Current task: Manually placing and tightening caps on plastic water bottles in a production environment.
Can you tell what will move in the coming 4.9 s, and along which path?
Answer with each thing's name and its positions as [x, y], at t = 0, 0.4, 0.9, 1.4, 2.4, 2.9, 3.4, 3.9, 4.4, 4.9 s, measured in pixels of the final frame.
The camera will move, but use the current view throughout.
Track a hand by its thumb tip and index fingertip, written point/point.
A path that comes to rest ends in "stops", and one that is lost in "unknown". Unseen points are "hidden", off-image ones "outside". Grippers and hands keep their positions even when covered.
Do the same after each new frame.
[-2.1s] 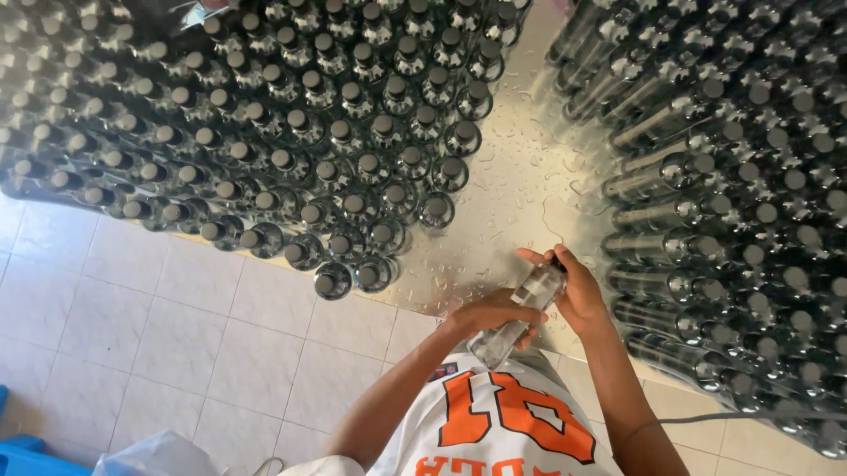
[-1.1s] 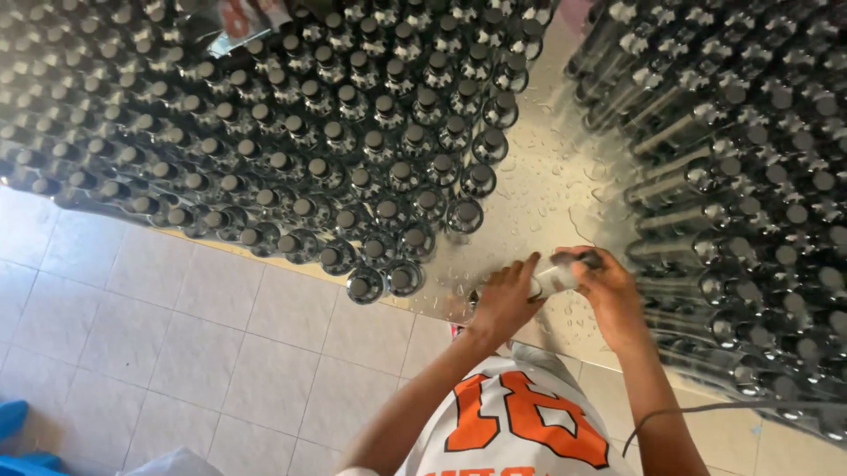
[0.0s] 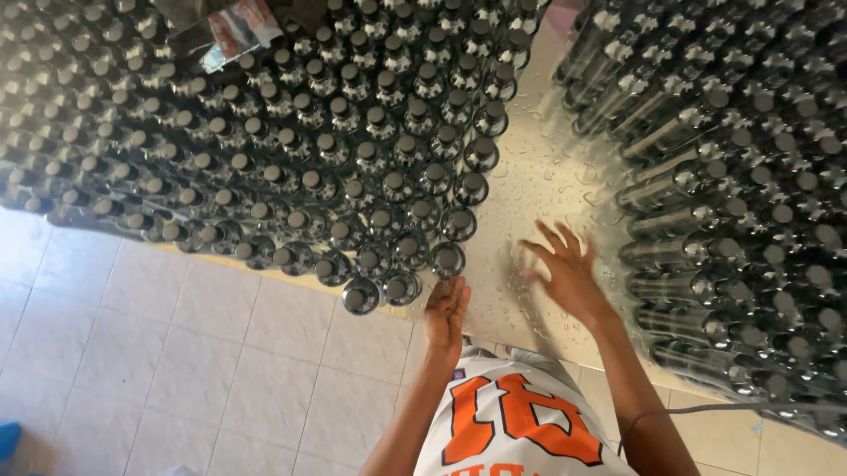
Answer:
clear plastic water bottle with black cap: [666, 135] [666, 135] [666, 135] [596, 198] [549, 300] [551, 302] [551, 303] [543, 296] [544, 306] [544, 313]
left hand: [454, 299]/[444, 282] [486, 302]/[486, 288] [483, 306]/[489, 293] [555, 299]/[538, 254] [575, 298]/[573, 295] [573, 300]/[576, 299] [569, 299]/[582, 303] [571, 309]/[561, 292] [555, 295]/[566, 311] [566, 322]/[568, 319]
right hand: [522, 275]/[525, 240] [637, 200]/[657, 184] [669, 113]/[712, 94] [614, 192]/[629, 179] [578, 232]/[545, 230] [584, 235]/[548, 230] [598, 235]/[552, 228] [577, 234]/[550, 235] [592, 234]/[555, 230] [606, 246]/[562, 243]

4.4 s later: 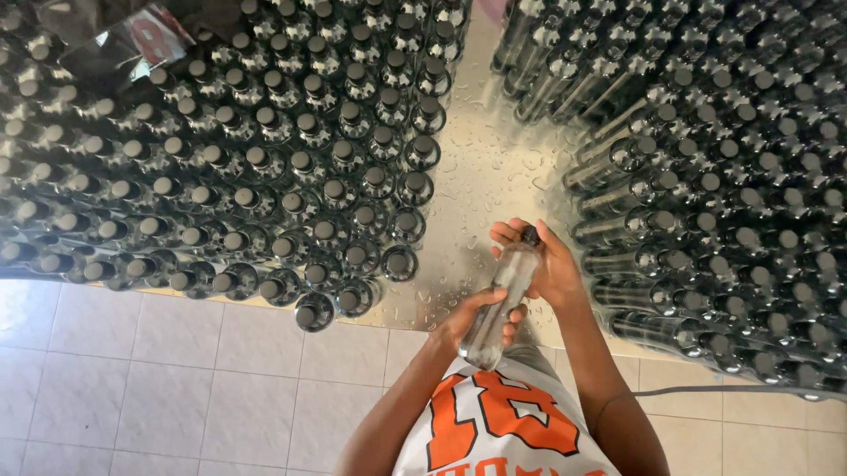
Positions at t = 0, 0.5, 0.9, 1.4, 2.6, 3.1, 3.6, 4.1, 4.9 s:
clear plastic water bottle with black cap: [502, 299] [502, 305] [508, 313] [497, 303] [475, 296] [396, 321] [398, 307] stops
clear plastic water bottle with black cap: hidden hidden hidden hidden hidden hidden hidden [610, 235] [584, 188]
left hand: [510, 287]/[522, 302] [522, 313]/[525, 308] [519, 301]/[527, 319] [520, 331]/[498, 297] [484, 308]/[473, 270] [411, 331]/[387, 321] [421, 330]/[402, 321] [488, 311]/[490, 306] [493, 307]/[492, 295]
right hand: [541, 221]/[506, 220] [556, 231]/[515, 233] [565, 239]/[539, 243] [534, 251]/[525, 261] [498, 286]/[503, 260] [391, 338]/[384, 311] [500, 271]/[494, 250] [608, 212]/[627, 195] [578, 187]/[592, 181]

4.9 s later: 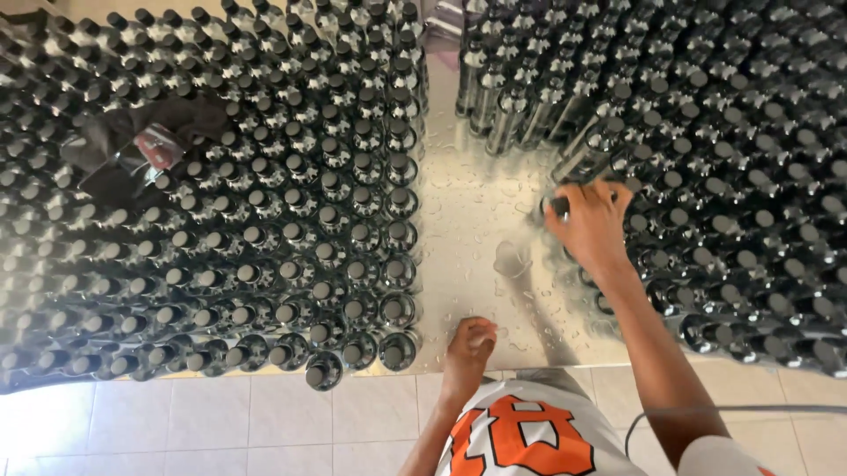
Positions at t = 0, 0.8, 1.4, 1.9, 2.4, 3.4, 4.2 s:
clear plastic water bottle with black cap: [553, 208] [516, 311] [515, 314] [516, 316] [506, 326] [515, 324] [516, 332]
left hand: [491, 335]/[489, 324] [537, 314]/[531, 306] [538, 314]/[531, 303] [528, 330]/[533, 312] [506, 335]/[536, 325] [520, 329]/[534, 334] [521, 334]/[532, 343]
right hand: [547, 208]/[559, 200] [526, 237]/[501, 252] [519, 240]/[497, 243] [537, 259]/[528, 244] [526, 232]/[474, 247] [549, 236]/[498, 240] [543, 245]/[503, 251]

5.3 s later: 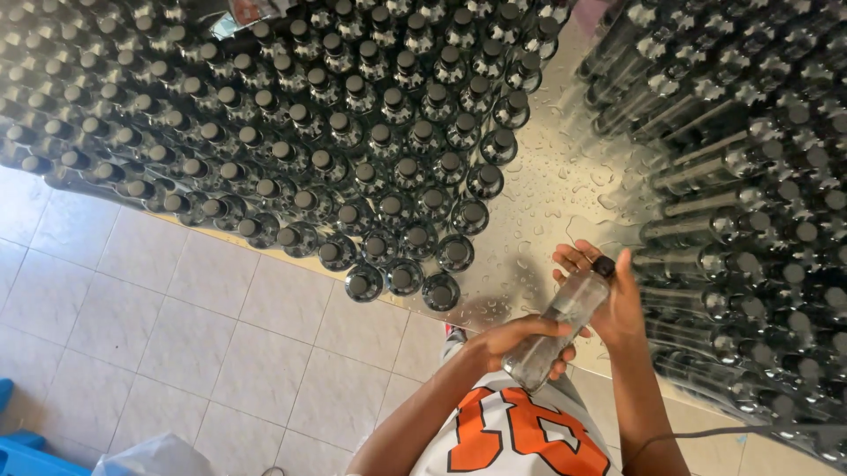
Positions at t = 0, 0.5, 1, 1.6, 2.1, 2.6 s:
clear plastic water bottle with black cap: [560, 323] [557, 323] [549, 309] [549, 282] [566, 156] [548, 119]
left hand: [567, 327]/[574, 337] [561, 318]/[572, 339] [569, 342]/[539, 309] [553, 308]/[538, 263] unknown
right hand: [629, 252]/[583, 248] [616, 254]/[593, 261] [587, 257]/[573, 268] [589, 251]/[582, 237] [550, 143]/[579, 123] [522, 121]/[578, 84]

